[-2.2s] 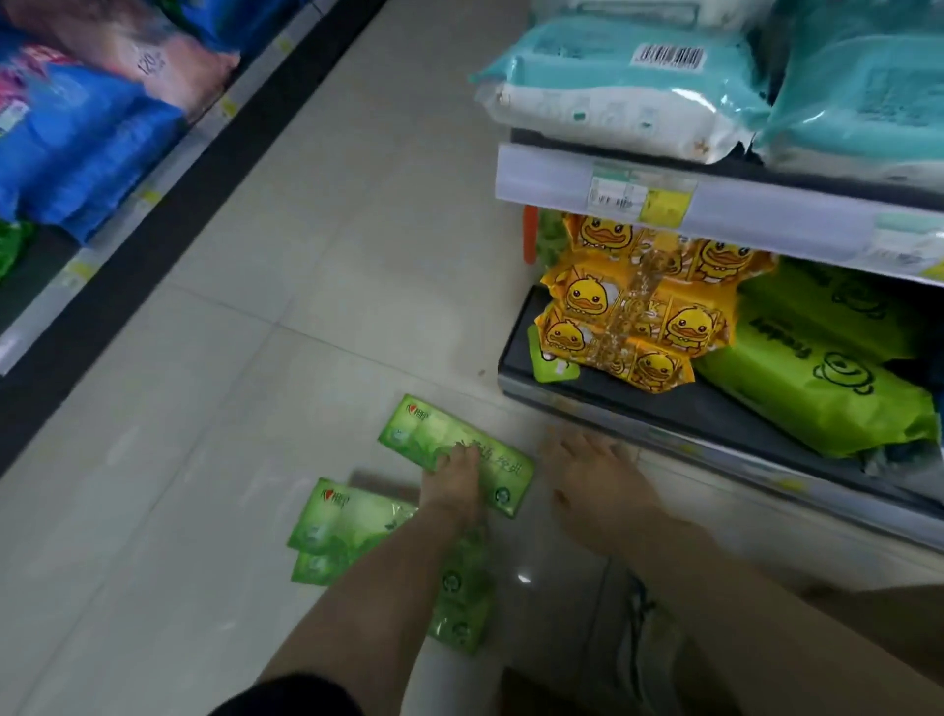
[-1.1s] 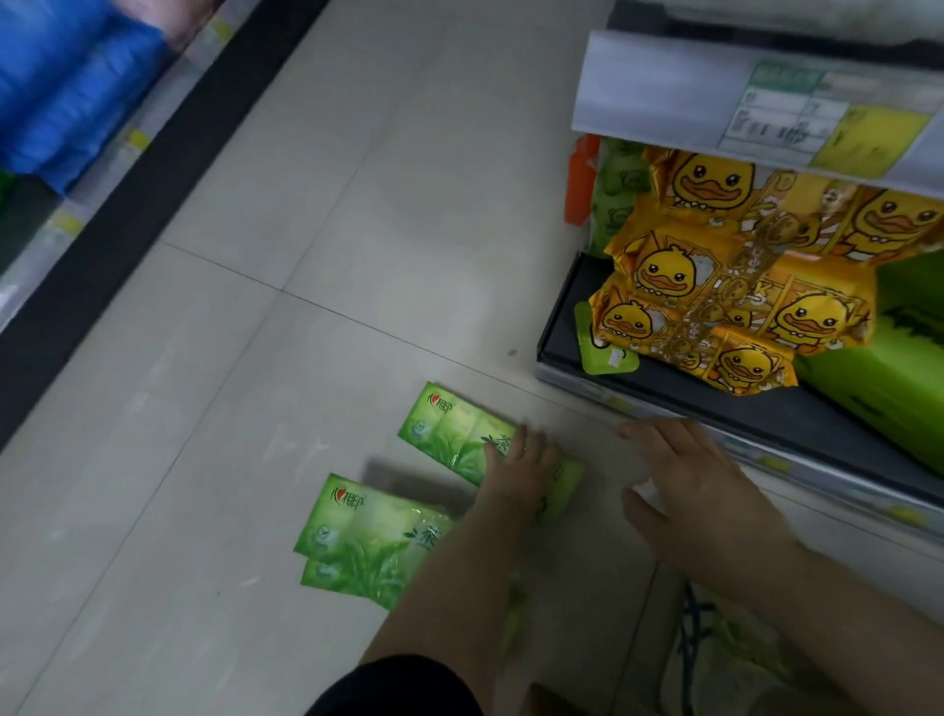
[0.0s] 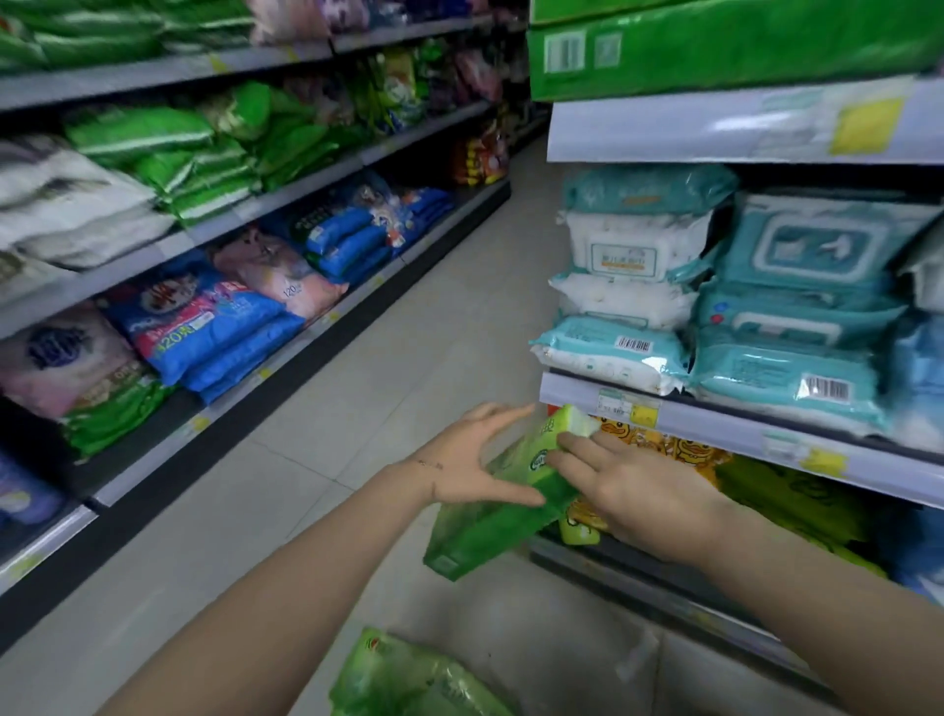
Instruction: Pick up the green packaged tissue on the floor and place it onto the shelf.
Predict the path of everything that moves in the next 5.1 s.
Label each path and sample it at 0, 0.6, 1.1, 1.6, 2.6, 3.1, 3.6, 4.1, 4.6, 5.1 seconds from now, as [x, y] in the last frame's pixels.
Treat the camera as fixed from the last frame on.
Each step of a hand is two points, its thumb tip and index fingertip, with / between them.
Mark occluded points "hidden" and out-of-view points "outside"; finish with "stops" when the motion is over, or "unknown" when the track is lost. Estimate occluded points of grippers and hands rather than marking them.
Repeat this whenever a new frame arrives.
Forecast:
green tissue pack: [509, 495] [575, 299] outside outside outside stops
green tissue pack: [420, 683] [420, 683] [420, 683] [420, 683] [420, 683] [420, 683] [425, 697] [468, 671] [564, 659] [564, 659]
left hand: [540, 501]/[534, 408] [459, 359]/[468, 291] [438, 63]/outside outside [573, 394]/[571, 357] [506, 626]/[509, 581] [427, 696]/[373, 713] [466, 678]/[465, 713] outside outside
right hand: [622, 520]/[562, 463] [721, 321]/[723, 227] outside outside [632, 387]/[629, 360] [547, 586]/[548, 559] [521, 630]/[517, 600] [523, 639]/[521, 612] stops

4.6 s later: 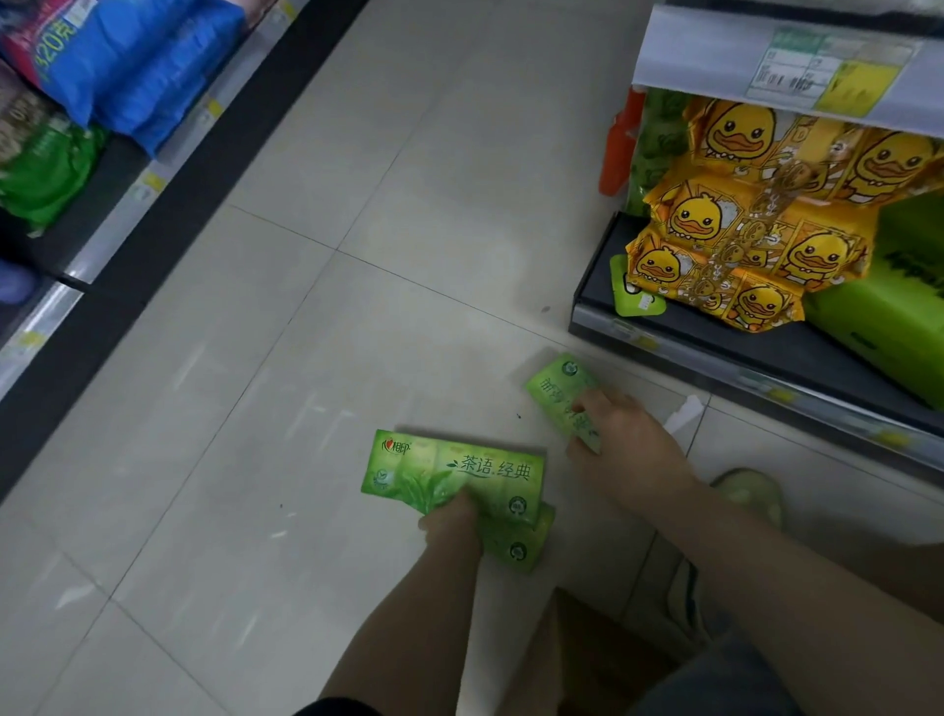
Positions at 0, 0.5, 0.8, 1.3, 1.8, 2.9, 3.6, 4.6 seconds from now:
green tissue pack: [454, 475] [454, 470] [467, 454] [517, 349] [588, 208] hidden hidden hidden
left hand: [475, 485]/[450, 515] [481, 474]/[467, 490] [487, 457]/[477, 472] [533, 345]/[537, 366] [594, 214]/[594, 251] unknown
right hand: [571, 432]/[573, 402] [569, 431]/[570, 403] [559, 440]/[559, 414] [598, 456]/[570, 380] [766, 382]/[708, 279] unknown

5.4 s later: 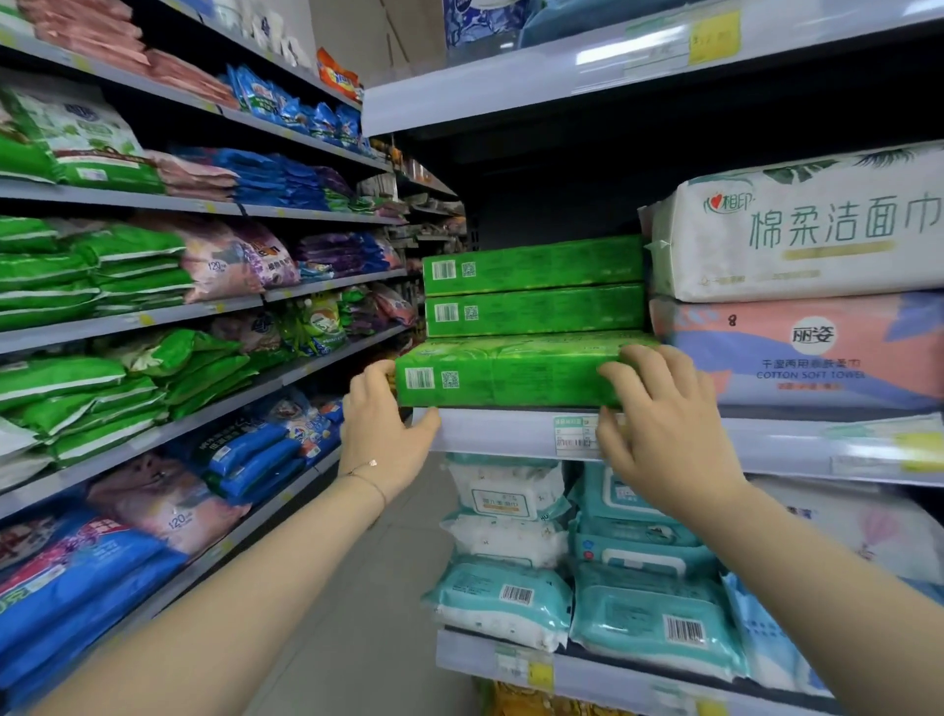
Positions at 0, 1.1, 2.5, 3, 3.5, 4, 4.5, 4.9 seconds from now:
green tissue pack: outside outside hidden hidden outside outside outside [372, 672]
left hand: [432, 406]/[397, 366] outside unknown
right hand: [609, 408]/[614, 376] outside outside outside outside outside outside outside/[469, 654]

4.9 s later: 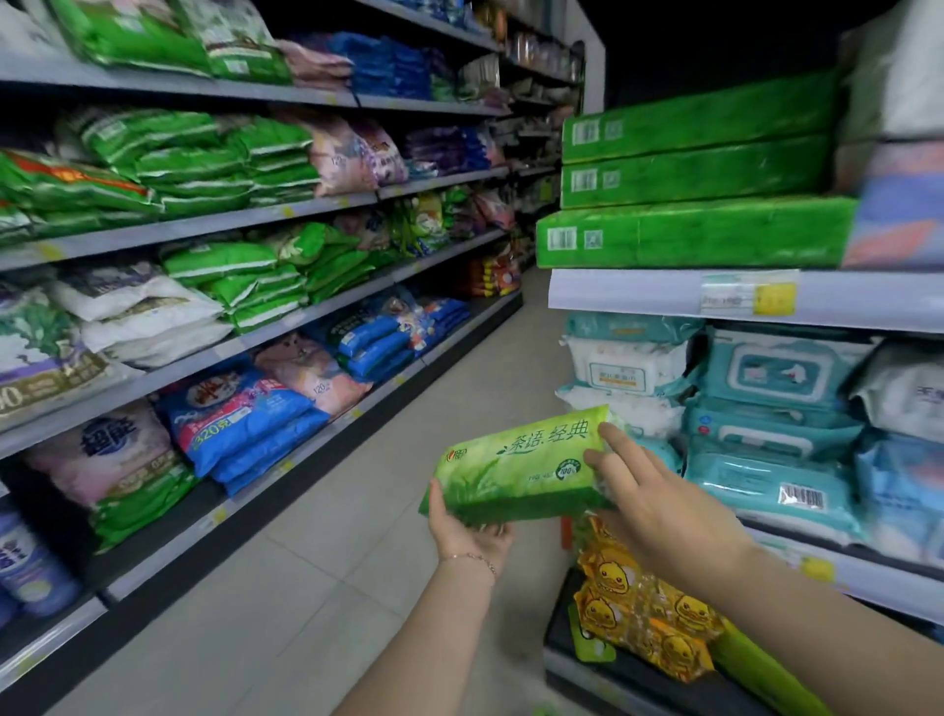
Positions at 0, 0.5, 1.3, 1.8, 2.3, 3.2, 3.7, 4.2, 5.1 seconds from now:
green tissue pack: outside outside outside outside outside outside outside outside [530, 644]
green tissue pack: [519, 469] [551, 346] [668, 173] [691, 171] stops
left hand: [441, 469]/[475, 474] [442, 349]/[451, 350] [561, 212]/[531, 206] [583, 275]/[570, 238] [614, 513]/[610, 477] outside unknown
right hand: [619, 549]/[598, 471] [645, 390]/[655, 317] [860, 217]/[839, 156] [757, 309]/[762, 277] [674, 518]/[675, 490] [612, 705]/[620, 703] outside [608, 708]/[610, 700] [642, 659]/[629, 631]

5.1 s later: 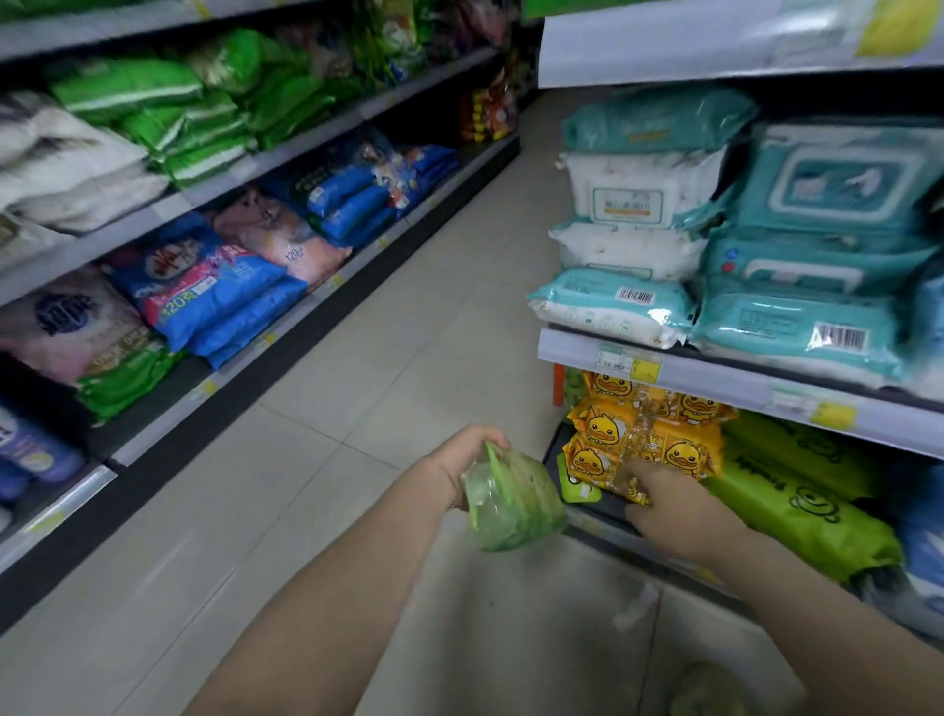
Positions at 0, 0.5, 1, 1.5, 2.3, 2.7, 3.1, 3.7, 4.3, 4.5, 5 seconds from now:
green tissue pack: [512, 499] [559, 396] [623, 247] outside outside outside outside outside outside stops
left hand: [513, 454]/[517, 468] [541, 324]/[548, 347] [441, 127]/[493, 173] outside outside outside outside outside outside outside outside
right hand: [629, 506]/[618, 482] [625, 496]/[636, 347] [753, 350]/[748, 167] outside outside outside outside outside outside outside outside

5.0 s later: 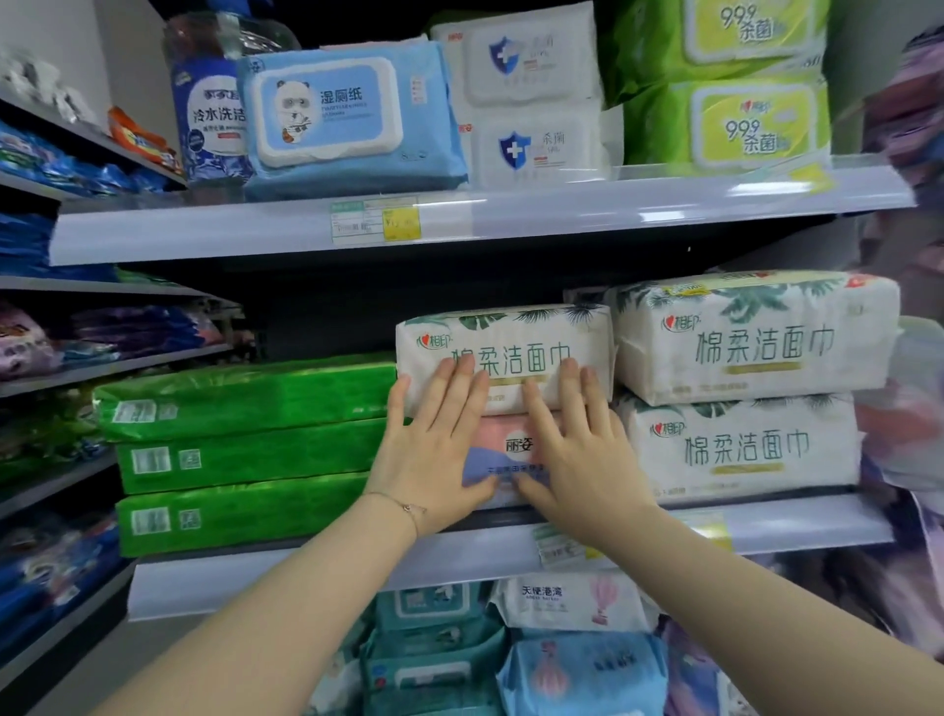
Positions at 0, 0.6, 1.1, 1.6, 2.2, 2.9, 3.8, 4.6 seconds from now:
white cotton face towel pack with leaf print: [758, 337] [758, 337] [735, 336] [734, 341] [733, 341] [737, 336] [729, 340] [738, 339]
left hand: [495, 471]/[469, 376] [644, 433]/[672, 343] [675, 392]/[706, 338] [653, 435]/[655, 378] [643, 384]/[624, 413] [659, 369]/[642, 413] [660, 358]/[641, 398] [678, 380]/[640, 349]
right hand: [512, 483]/[538, 393] [693, 457]/[681, 392] [709, 418]/[748, 330] [789, 416]/[831, 358] [830, 363]/[832, 369] [820, 350]/[821, 362] [818, 337]/[809, 354] [749, 382]/[787, 312]

